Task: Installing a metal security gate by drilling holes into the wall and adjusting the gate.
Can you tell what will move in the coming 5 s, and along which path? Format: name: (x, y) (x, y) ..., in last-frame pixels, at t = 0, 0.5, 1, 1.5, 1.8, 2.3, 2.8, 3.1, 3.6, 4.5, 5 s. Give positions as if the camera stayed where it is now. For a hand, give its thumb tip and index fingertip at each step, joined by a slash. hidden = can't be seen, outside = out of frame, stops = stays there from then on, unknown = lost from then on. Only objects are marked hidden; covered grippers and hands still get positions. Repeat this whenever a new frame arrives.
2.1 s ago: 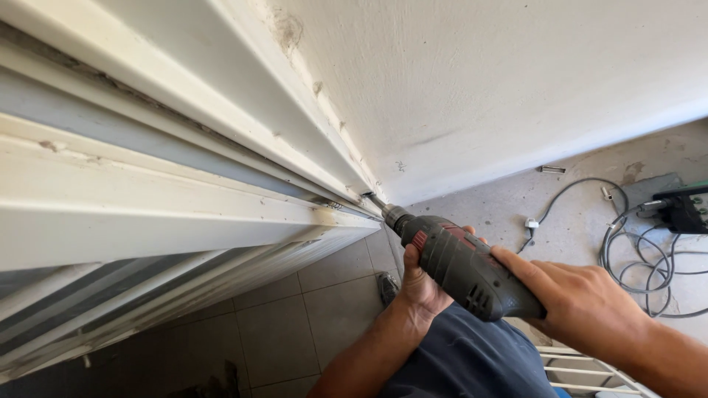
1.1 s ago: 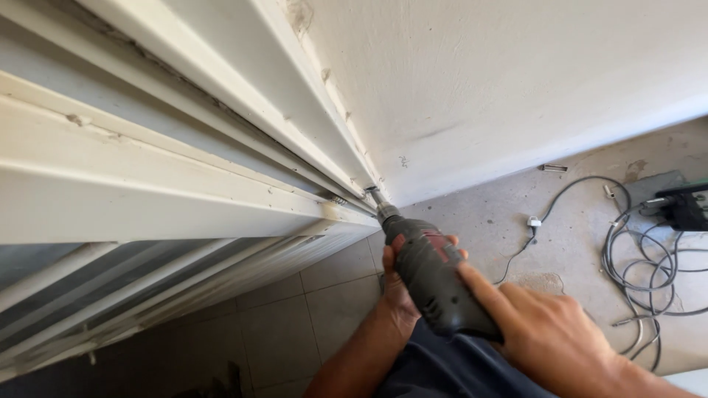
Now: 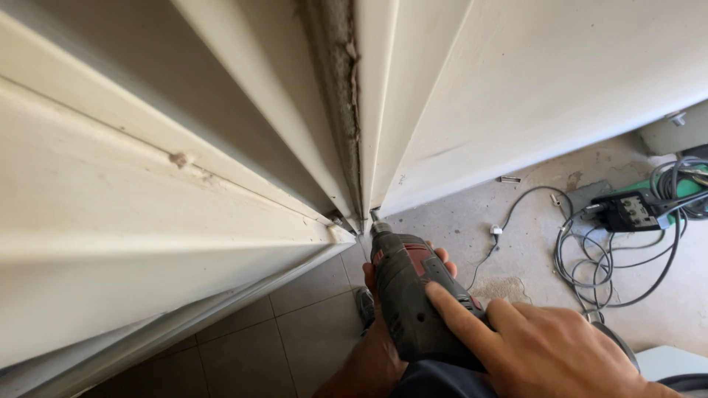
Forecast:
gray and red electric drill: (418, 293) (405, 303) (412, 297) (437, 286) (457, 277) (481, 276) (503, 320) (482, 310) (446, 273) (459, 248) (493, 248)
left hand: (367, 273)/(424, 254) (361, 280)/(420, 256) (363, 273)/(422, 248) (382, 270)/(432, 241) (396, 255)/(458, 236) (438, 251)/(469, 243) (459, 301)/(494, 282) (415, 285)/(469, 266) (379, 261)/(438, 229) (394, 241)/(442, 221) (417, 245)/(466, 219)
right hand: (485, 358)/(435, 290) (478, 360)/(417, 317) (484, 348)/(423, 302) (524, 341)/(457, 279) (520, 332)/(481, 256) (524, 333)/(519, 258) (550, 396)/(547, 306) (533, 376)/(521, 286) (530, 334)/(468, 244) (540, 298)/(494, 213) (565, 301)/(558, 203)

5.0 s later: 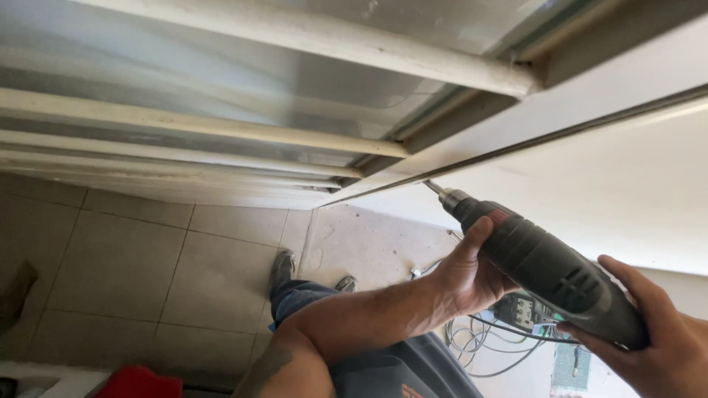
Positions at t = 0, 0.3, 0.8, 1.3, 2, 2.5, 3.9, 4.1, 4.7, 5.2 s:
gray and red electric drill: (542, 265) (528, 254) (533, 240) (547, 285) (442, 283) (478, 250) (560, 203) (543, 258) (477, 335) (443, 312)
left hand: (490, 227)/(528, 233) (471, 218)/(511, 223) (461, 201)/(510, 205) (502, 240)/(522, 243) (390, 234)/(459, 243) (420, 212)/(485, 226) (474, 195)/(495, 191) (487, 223)/(504, 216) (482, 309)/(487, 302) (431, 275)/(462, 283)
right hand: (568, 333)/(618, 258) (558, 324)/(592, 247) (570, 305)/(593, 222) (568, 354)/(619, 293) (515, 348)/(489, 307) (565, 327)/(523, 238) (650, 230)/(634, 246) (570, 313)/(600, 252) outside/(504, 339) (446, 383)/(470, 322)

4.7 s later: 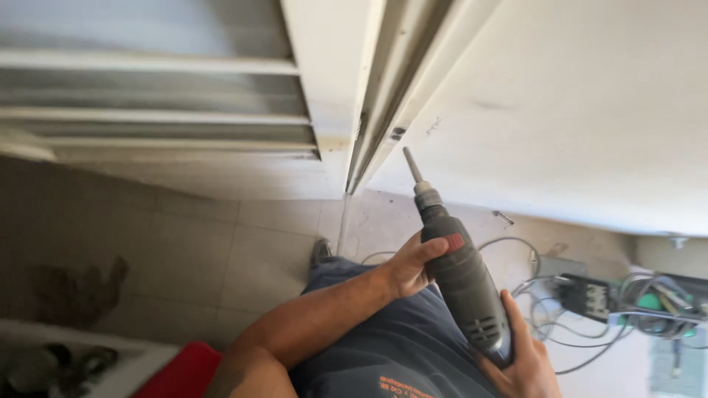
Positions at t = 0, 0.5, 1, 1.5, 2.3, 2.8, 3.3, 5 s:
gray and red electric drill: (465, 282) (419, 257) (390, 231) (403, 222) (447, 228) (442, 252) (463, 309) hidden
left hand: (448, 244)/(464, 242) (395, 215)/(440, 226) (360, 190)/(420, 190) (365, 190)/(425, 180) (408, 186)/(460, 182) (445, 217)/(451, 215) (491, 301)/(488, 282) (577, 366)/(579, 364)
right hand: (480, 357)/(508, 292) (432, 332)/(452, 267) (413, 309)/(415, 229) (454, 281)/(423, 211) (484, 291)/(486, 223) (449, 304)/(467, 258) (463, 361)/(485, 304) unknown

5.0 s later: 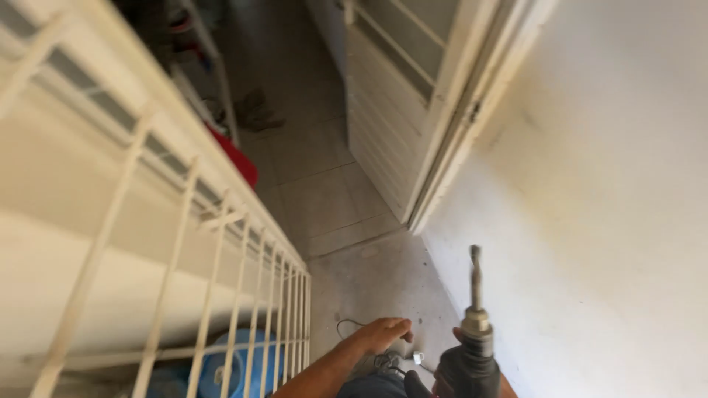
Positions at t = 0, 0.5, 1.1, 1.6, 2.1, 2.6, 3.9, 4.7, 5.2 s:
metal hammer: hidden hidden outside outside outside outside (429, 305) (458, 146) (460, 141)
left hand: (409, 321)/(411, 342) outside outside outside outside outside outside (408, 199)/(414, 199) (422, 160)/(429, 164)

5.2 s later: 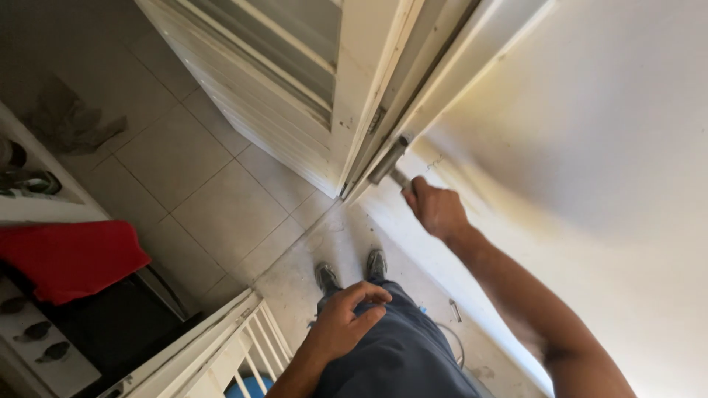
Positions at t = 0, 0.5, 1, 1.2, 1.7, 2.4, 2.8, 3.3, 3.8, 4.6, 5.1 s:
metal hammer: (398, 176) (398, 177) (387, 190) (397, 182) (389, 186) (401, 176) (397, 179) (389, 184) (388, 172) outside outside
left hand: (383, 306)/(390, 298) (387, 302)/(394, 294) (396, 302)/(404, 294) (397, 301)/(405, 293) (401, 302)/(410, 294) (397, 302)/(404, 293) (392, 305)/(400, 298) (380, 312)/(388, 303) (391, 346)/(395, 333) outside outside
right hand: (403, 191)/(416, 195) (401, 197)/(415, 198) (395, 206)/(410, 206) (405, 198)/(418, 200) (399, 201)/(415, 204) (409, 193)/(426, 196) (403, 195)/(418, 198) (396, 199)/(410, 201) (401, 194)/(415, 198) outside outside

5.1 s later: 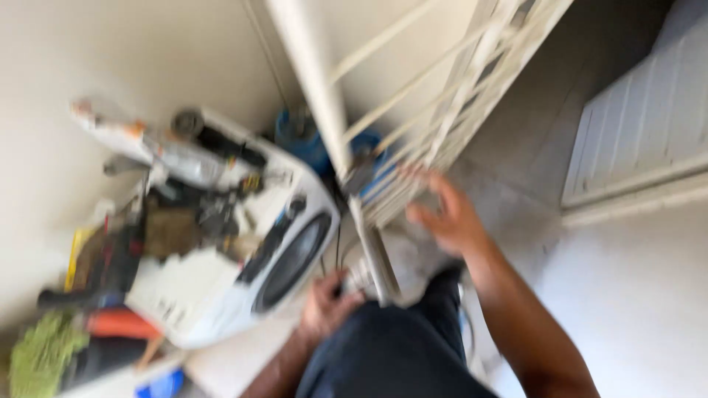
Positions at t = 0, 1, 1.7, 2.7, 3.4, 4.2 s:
metal hammer: (360, 276) (202, 234) hidden hidden hidden hidden
white metal security gate: (409, 111) (500, 182) (614, 202) (680, 110) (662, 112) (668, 105)
left hand: (360, 295)/(356, 282) (205, 251)/(189, 250) (616, 269)/(633, 254) outside outside outside
right hand: (409, 209)/(406, 174) (459, 235)/(481, 208) outside outside outside outside

